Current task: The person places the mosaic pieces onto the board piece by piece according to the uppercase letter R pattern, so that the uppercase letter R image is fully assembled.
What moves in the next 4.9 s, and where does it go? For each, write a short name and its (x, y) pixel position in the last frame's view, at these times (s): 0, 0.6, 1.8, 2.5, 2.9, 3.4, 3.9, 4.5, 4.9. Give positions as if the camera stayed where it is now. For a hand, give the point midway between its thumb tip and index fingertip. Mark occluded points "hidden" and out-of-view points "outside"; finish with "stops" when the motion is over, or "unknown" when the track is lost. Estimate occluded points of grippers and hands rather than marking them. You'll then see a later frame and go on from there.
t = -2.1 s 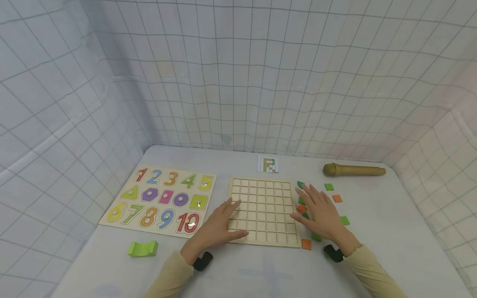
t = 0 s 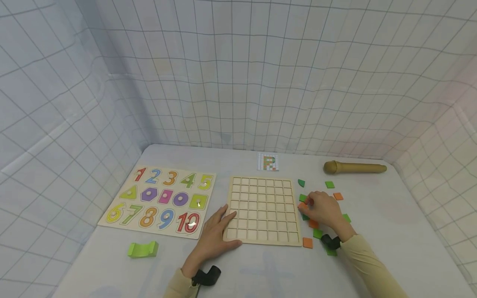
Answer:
orange square mosaic tile: (303, 206) (303, 205) (296, 195) (265, 188) (256, 188) stops
right hand: (296, 207) (296, 206) (287, 198) (256, 188) (247, 188) stops

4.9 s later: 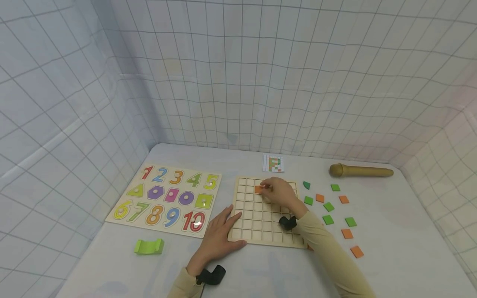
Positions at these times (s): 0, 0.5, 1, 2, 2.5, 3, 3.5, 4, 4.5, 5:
green square mosaic tile: (309, 200) hidden hidden (309, 199) (309, 199) (309, 200) (308, 200) (288, 196) (264, 195) (258, 196)
right hand: (252, 188) (269, 183) (291, 187) (299, 198) (300, 200) (300, 201) (300, 200) (280, 196) (257, 195) (251, 196)

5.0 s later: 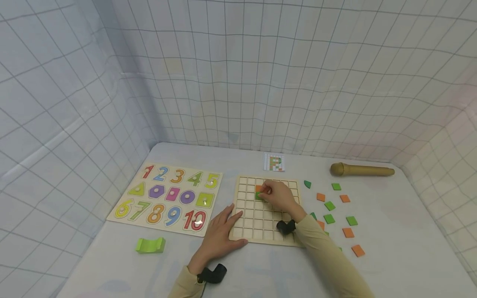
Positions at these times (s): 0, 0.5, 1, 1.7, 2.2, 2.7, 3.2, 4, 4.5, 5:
orange square mosaic tile: (320, 197) (320, 197) (320, 197) (320, 197) (321, 197) (321, 196) (321, 196) (321, 196) (320, 195) (308, 195)
right hand: (252, 195) (252, 194) (252, 197) (277, 184) (303, 182) (309, 188) (310, 193) (312, 197) (311, 195) (300, 195)

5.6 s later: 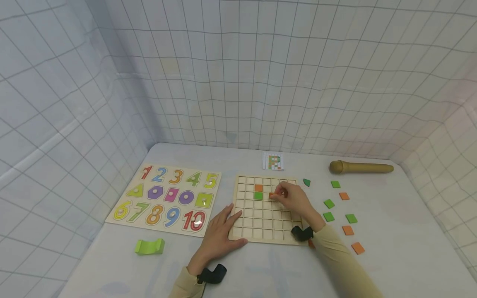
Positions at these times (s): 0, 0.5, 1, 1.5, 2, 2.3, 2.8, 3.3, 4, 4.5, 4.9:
orange square mosaic tile: (273, 196) (259, 202) stops
right hand: (266, 196) (253, 201) (252, 202) (252, 203) (251, 204) (251, 205) (257, 196) (284, 184) (314, 189) (319, 197) (320, 202)

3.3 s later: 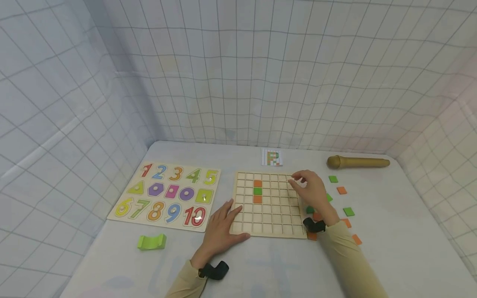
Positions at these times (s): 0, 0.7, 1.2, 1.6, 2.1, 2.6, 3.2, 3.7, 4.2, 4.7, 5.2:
green square mosaic tile: (329, 198) hidden hidden (328, 196) (326, 197) (325, 196) (296, 194) (264, 203) (258, 207) stops
right hand: (283, 180) (312, 184) (317, 192) (318, 197) (319, 199) (317, 197) (290, 195) (258, 203) (251, 207) stops

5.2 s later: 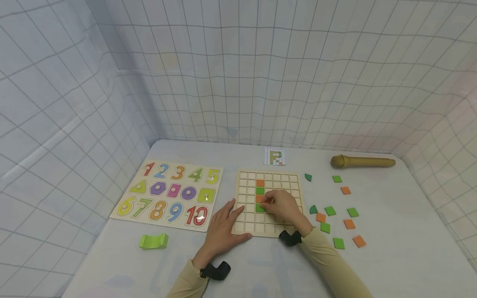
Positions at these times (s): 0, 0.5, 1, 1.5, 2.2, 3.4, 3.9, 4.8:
orange square mosaic tile: (321, 218) (321, 218) (321, 218) (321, 218) hidden (321, 216) (321, 217) (306, 214)
right hand: (253, 205) (254, 205) (254, 207) (263, 199) (298, 196) (311, 215) (311, 217) (296, 214)

